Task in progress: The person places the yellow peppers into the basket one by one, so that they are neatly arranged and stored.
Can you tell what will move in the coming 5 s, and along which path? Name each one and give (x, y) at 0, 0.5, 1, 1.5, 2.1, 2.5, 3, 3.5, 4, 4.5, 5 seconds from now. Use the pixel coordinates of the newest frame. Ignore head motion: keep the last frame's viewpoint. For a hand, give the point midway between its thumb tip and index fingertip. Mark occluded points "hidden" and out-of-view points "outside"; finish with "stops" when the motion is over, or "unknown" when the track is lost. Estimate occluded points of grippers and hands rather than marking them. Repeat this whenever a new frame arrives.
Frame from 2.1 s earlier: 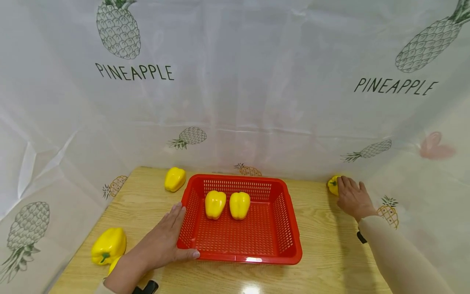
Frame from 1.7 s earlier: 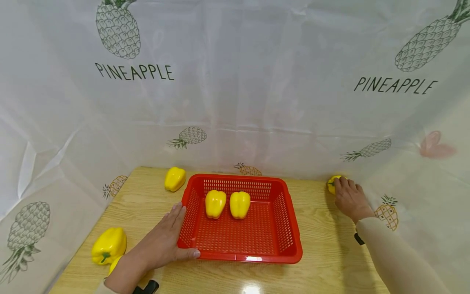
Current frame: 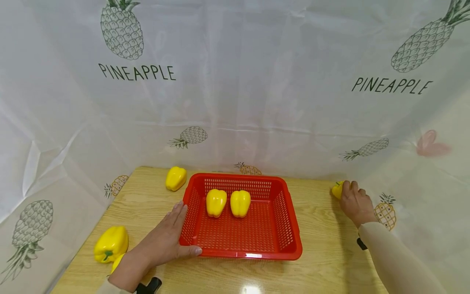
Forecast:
yellow bell pepper: (339, 189) (339, 192) (333, 198) (317, 206) (306, 209) (307, 211) (306, 211) (306, 210) (307, 209) (307, 207) (308, 204)
right hand: (350, 195) (349, 198) (340, 207) (324, 216) (314, 219) (315, 216) (313, 214) (313, 214) (313, 214) (313, 210) (312, 207)

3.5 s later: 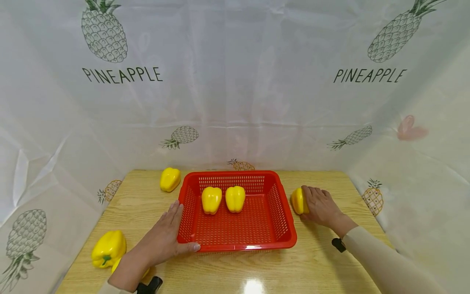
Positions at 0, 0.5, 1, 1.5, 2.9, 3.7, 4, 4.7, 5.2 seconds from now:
yellow bell pepper: (300, 201) (300, 200) (300, 197) (301, 195) (288, 178) (261, 188) (258, 192) (254, 197) (254, 198)
right hand: (306, 204) (306, 204) (305, 201) (305, 197) (290, 181) (264, 190) (261, 195) (256, 199) (257, 202)

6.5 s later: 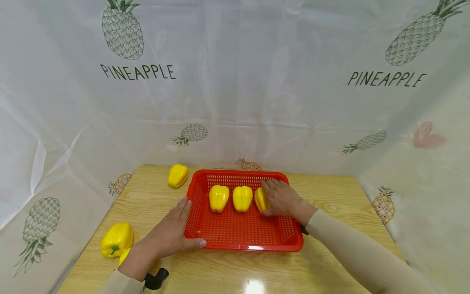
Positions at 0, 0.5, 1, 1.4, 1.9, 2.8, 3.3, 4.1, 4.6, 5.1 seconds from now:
yellow bell pepper: (124, 256) (124, 256) (124, 256) (124, 256) (124, 256) (124, 256) (141, 263) (150, 250) (159, 228) (159, 223)
right hand: (263, 199) (275, 194) (286, 215) (287, 225) stops

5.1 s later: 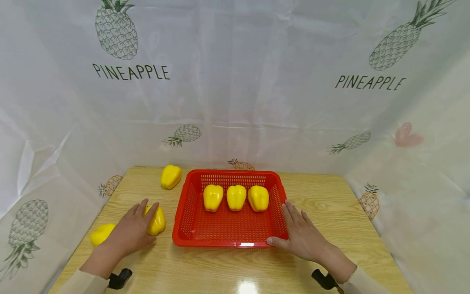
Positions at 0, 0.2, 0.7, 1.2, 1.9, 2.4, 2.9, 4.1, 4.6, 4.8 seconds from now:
yellow bell pepper: (154, 220) (154, 219) (157, 219) (159, 217) (160, 216) (162, 215) (163, 208) (178, 187) (200, 203) (204, 212)
left hand: (155, 225) (155, 221) (159, 220) (159, 220) (158, 219) (160, 218) (159, 211) (176, 190) (200, 205) (205, 214)

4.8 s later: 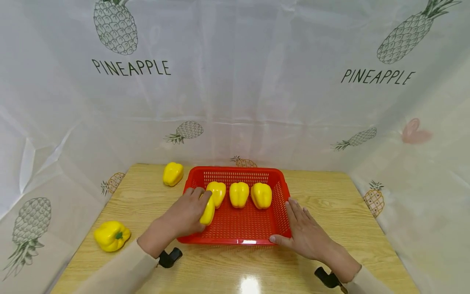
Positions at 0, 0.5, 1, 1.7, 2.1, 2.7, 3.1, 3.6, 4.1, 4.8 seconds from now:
yellow bell pepper: (206, 211) (210, 217) (210, 218) stops
left hand: (207, 212) (212, 219) (214, 221) (213, 223) (213, 225) (215, 224) (217, 224) (214, 210) (167, 203) (110, 229)

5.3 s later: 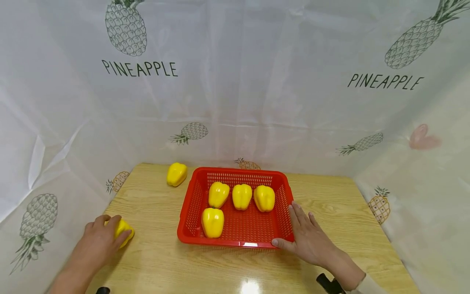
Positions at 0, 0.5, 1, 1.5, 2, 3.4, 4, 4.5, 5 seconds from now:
yellow bell pepper: (123, 233) (146, 222) (158, 219) (157, 219) (162, 216) (148, 217) stops
left hand: (120, 227) (148, 223) (160, 220) (160, 215) (164, 218) (145, 221) stops

